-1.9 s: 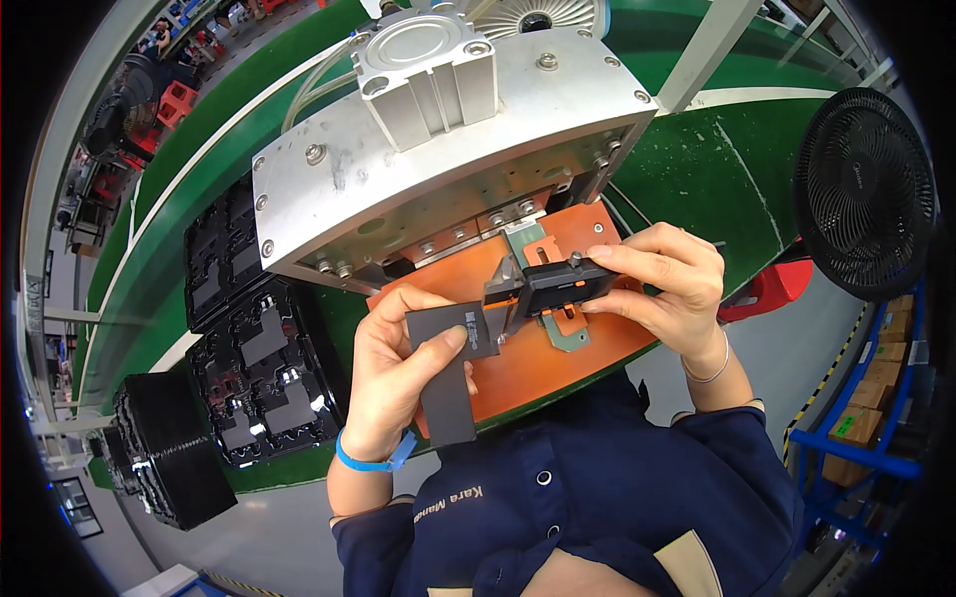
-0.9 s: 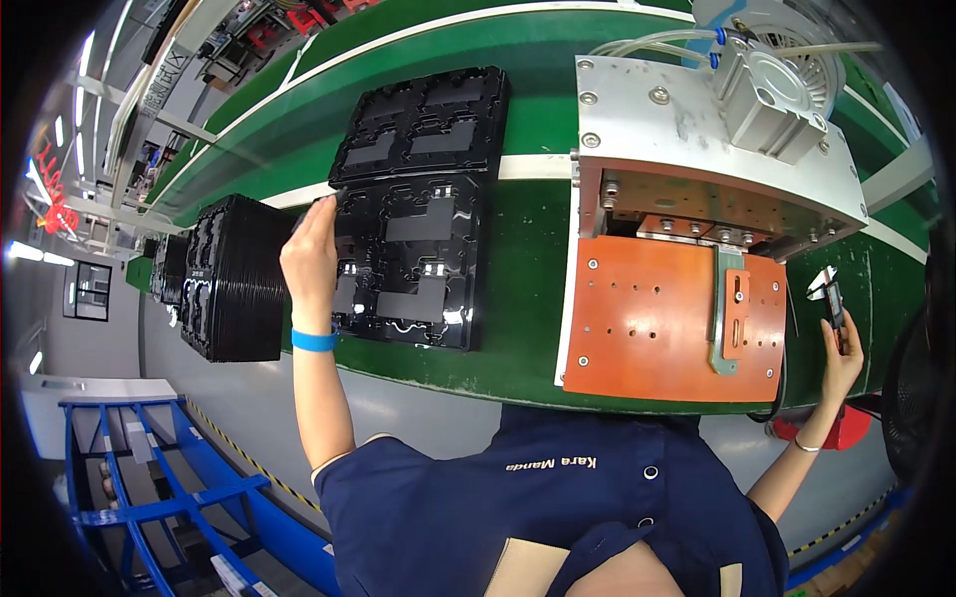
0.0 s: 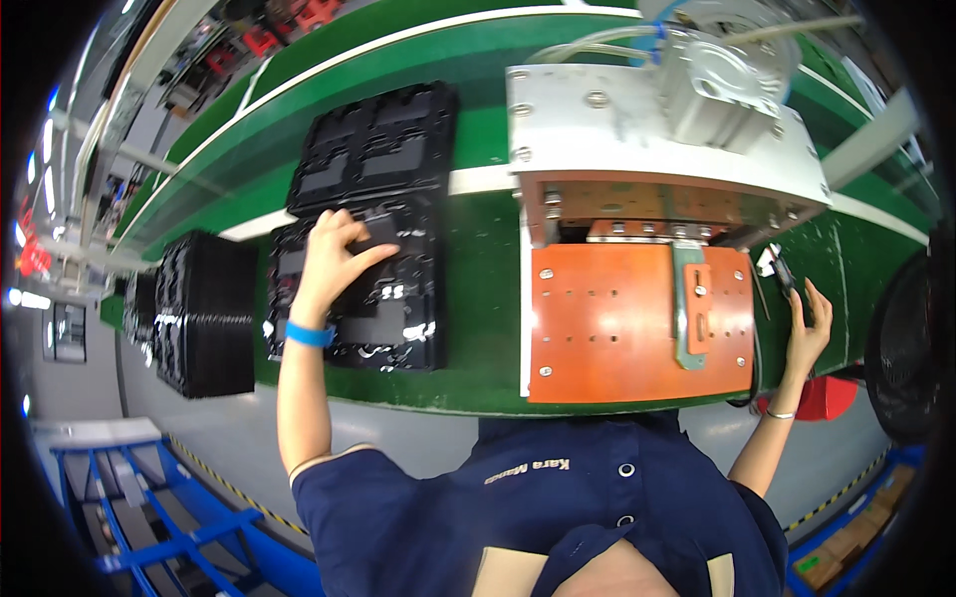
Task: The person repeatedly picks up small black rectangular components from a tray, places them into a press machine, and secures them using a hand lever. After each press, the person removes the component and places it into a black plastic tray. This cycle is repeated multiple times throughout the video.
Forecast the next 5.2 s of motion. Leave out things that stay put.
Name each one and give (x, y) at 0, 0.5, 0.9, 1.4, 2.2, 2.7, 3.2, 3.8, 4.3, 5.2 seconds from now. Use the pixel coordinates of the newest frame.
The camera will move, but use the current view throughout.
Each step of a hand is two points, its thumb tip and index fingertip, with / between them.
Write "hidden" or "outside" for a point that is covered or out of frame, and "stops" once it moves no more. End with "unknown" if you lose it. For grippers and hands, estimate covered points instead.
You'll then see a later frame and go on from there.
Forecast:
black L-shaped component: (379, 231) (628, 341) (630, 341) (630, 340) (639, 305) (643, 283) (636, 294) (636, 294) (635, 294) (637, 286)
left hand: (389, 253)/(359, 246) (617, 363)/(582, 336) (581, 380)/(611, 351) (574, 390)/(614, 363) (575, 350)/(621, 318) (574, 331)/(624, 296) (587, 338)/(625, 305) stops
right hand: (795, 295)/(807, 280) (670, 344)/(671, 328) (644, 332)/(642, 309) (660, 326)/(656, 303) (678, 344)/(686, 330) (670, 357)/(675, 343) (639, 388)/(643, 335) (636, 384)/(645, 327) (638, 383)/(646, 328) (652, 368)/(659, 324)

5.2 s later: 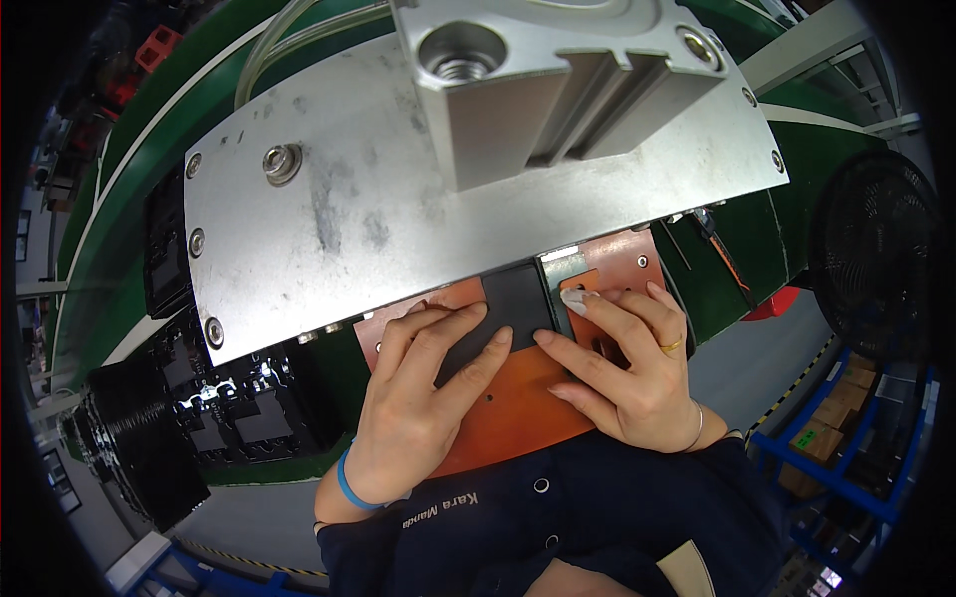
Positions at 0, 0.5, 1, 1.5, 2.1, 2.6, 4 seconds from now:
digital caliper: (707, 228) (707, 228) (707, 228) (707, 228) (701, 219) (742, 230) (626, 329)
black L-shaped component: (509, 310) (512, 311) (506, 305) (514, 380) (436, 373) (459, 383) (462, 394)
left hand: (465, 380)/(501, 332) (467, 380)/(503, 333) (460, 376)/(507, 328) (464, 438)/(426, 341) (442, 385)/(416, 352) (467, 366)/(438, 367) (469, 377)/(436, 375)
right hand: (558, 387)/(551, 344) (557, 385)/(552, 343) (578, 375)/(588, 324) (553, 405)/(548, 384) (722, 249)/(729, 225) (749, 278)/(767, 224) (626, 342)/(660, 285)

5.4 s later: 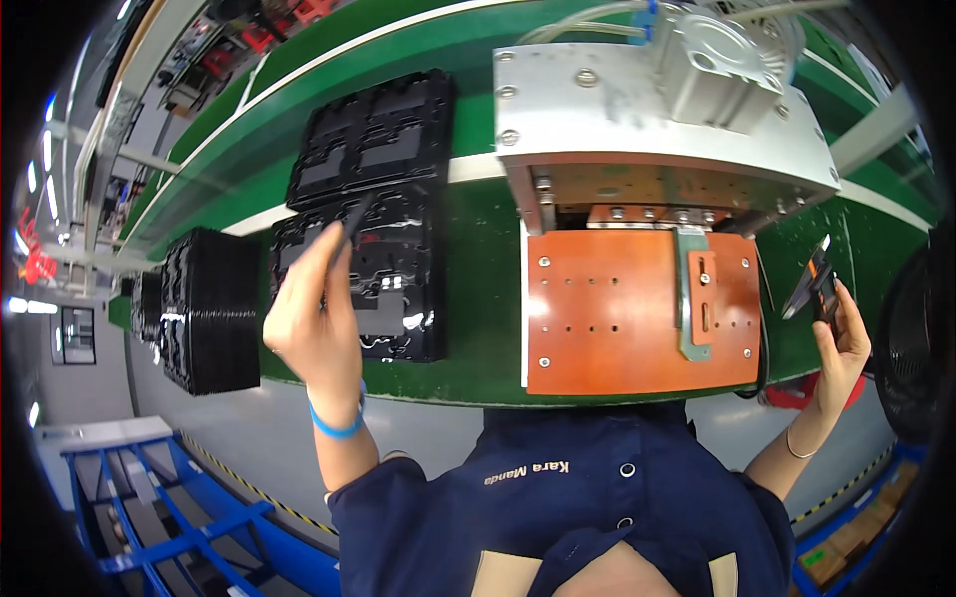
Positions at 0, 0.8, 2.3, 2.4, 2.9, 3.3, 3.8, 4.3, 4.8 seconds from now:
digital caliper: (822, 288) (799, 267) (795, 259) stops
black L-shaped component: (353, 227) (385, 232) stops
black L-shaped component: (381, 316) (381, 316) (622, 343) (623, 341) (620, 322) (623, 294) (623, 293) (623, 299) (625, 302)
left hand: (335, 256)/(331, 225) (378, 253)/(370, 235) (572, 373)/(611, 342) (571, 376)/(612, 345) (573, 356)/(616, 323) (584, 319)/(625, 287) stops
right hand: (811, 318)/(837, 276) (796, 283)/(810, 272) (661, 313)/(656, 287) (663, 321)/(661, 298) (688, 332)/(695, 306) (666, 350)/(675, 308) (656, 363)/(664, 311) (648, 373)/(658, 312) (677, 357)/(702, 330)

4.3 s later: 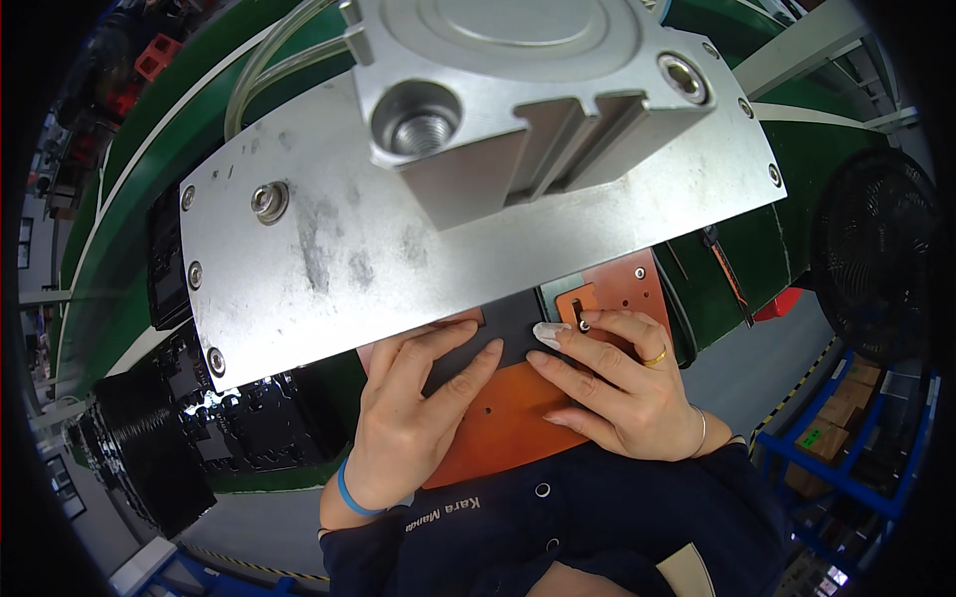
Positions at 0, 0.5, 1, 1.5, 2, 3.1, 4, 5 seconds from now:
black L-shaped component: (506, 327) (511, 326) (507, 321) (508, 320) (507, 321) (509, 322) (505, 313) (450, 383)
left hand: (463, 386)/(495, 342) (465, 385)/(494, 341) (464, 386)/(495, 342) (468, 385)/(497, 341) (468, 386)/(498, 344) (468, 387)/(496, 350) (468, 384)/(497, 345) (462, 443)/(461, 385)
right hand: (553, 416)/(543, 358) (580, 394)/(601, 365) (581, 389)/(605, 362) (581, 380)/(608, 374) (557, 404)/(556, 359) (553, 408)/(547, 356) (554, 398)/(548, 353) (652, 322)/(661, 290)

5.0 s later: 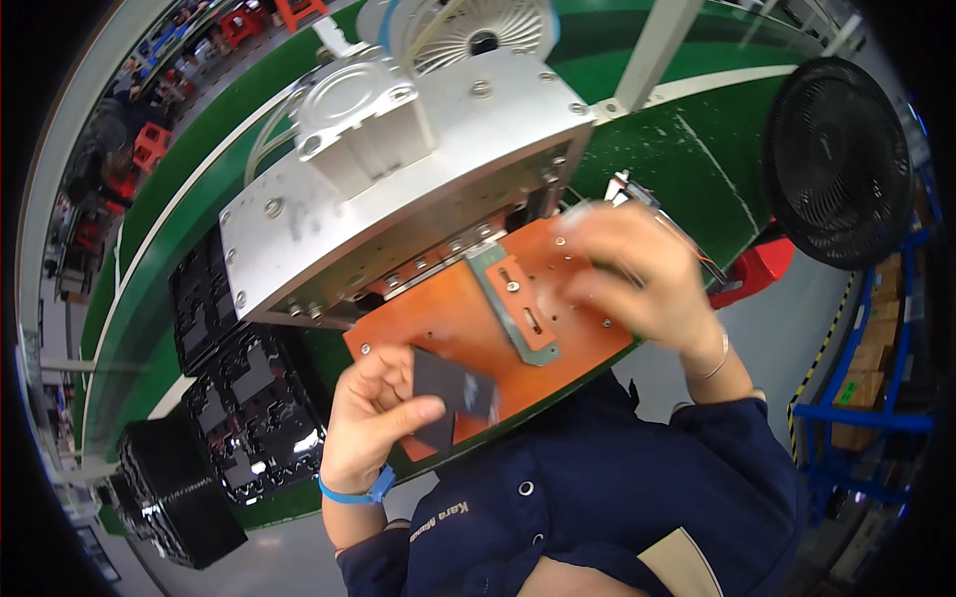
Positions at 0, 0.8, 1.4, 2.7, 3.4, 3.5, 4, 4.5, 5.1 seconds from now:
digital caliper: (639, 196) (674, 197) (546, 300) hidden (701, 168) (688, 166) (663, 184) (642, 190) (629, 198)
black L-shaped component: (448, 394) (433, 372) (437, 379) (434, 380) (236, 435) (250, 437) (285, 441) stops
black L-shaped component: (236, 469) (236, 469) (236, 469) (236, 469) (236, 469) (236, 469) (236, 469) (209, 462) (478, 371)
left hand: (437, 412)/(429, 360) (434, 352)/(430, 327) (443, 356)/(439, 329) (441, 360)/(436, 332) (264, 449)/(245, 430) (269, 457)/(253, 434) (249, 463)/(235, 453) (221, 447)/(219, 463) (479, 408)/(454, 371)
right hand: (586, 282)/(579, 250) (700, 243)/(707, 190) (572, 323)/(565, 257) unknown

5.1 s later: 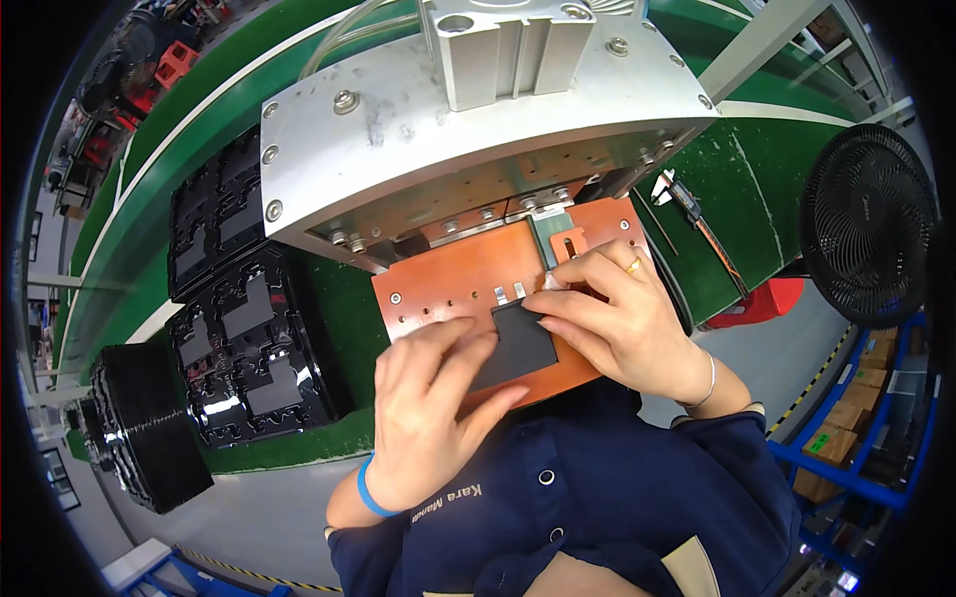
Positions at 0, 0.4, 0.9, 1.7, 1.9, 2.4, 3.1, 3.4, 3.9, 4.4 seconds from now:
black L-shaped component: (517, 345) (516, 341) (515, 338) (508, 268) (508, 266) (506, 267) (505, 268) (506, 267) (528, 312) (517, 397)
left hand: (502, 384)/(488, 341) (485, 402)/(505, 364) (476, 401)/(509, 360) (468, 335)/(498, 290) (468, 338)/(501, 292) (471, 344)/(503, 291) (473, 345)/(501, 292) (472, 343)/(505, 294) (494, 370)/(523, 353) (476, 418)/(490, 345)
right hand: (552, 325)/(541, 305) (543, 316)/(520, 287) (578, 291)/(569, 267) (561, 348)/(559, 310) (561, 352)/(560, 317) (582, 332)/(600, 312) (543, 364)/(538, 301) (549, 363)/(542, 299) (543, 317)/(537, 293) (589, 346)/(576, 340)

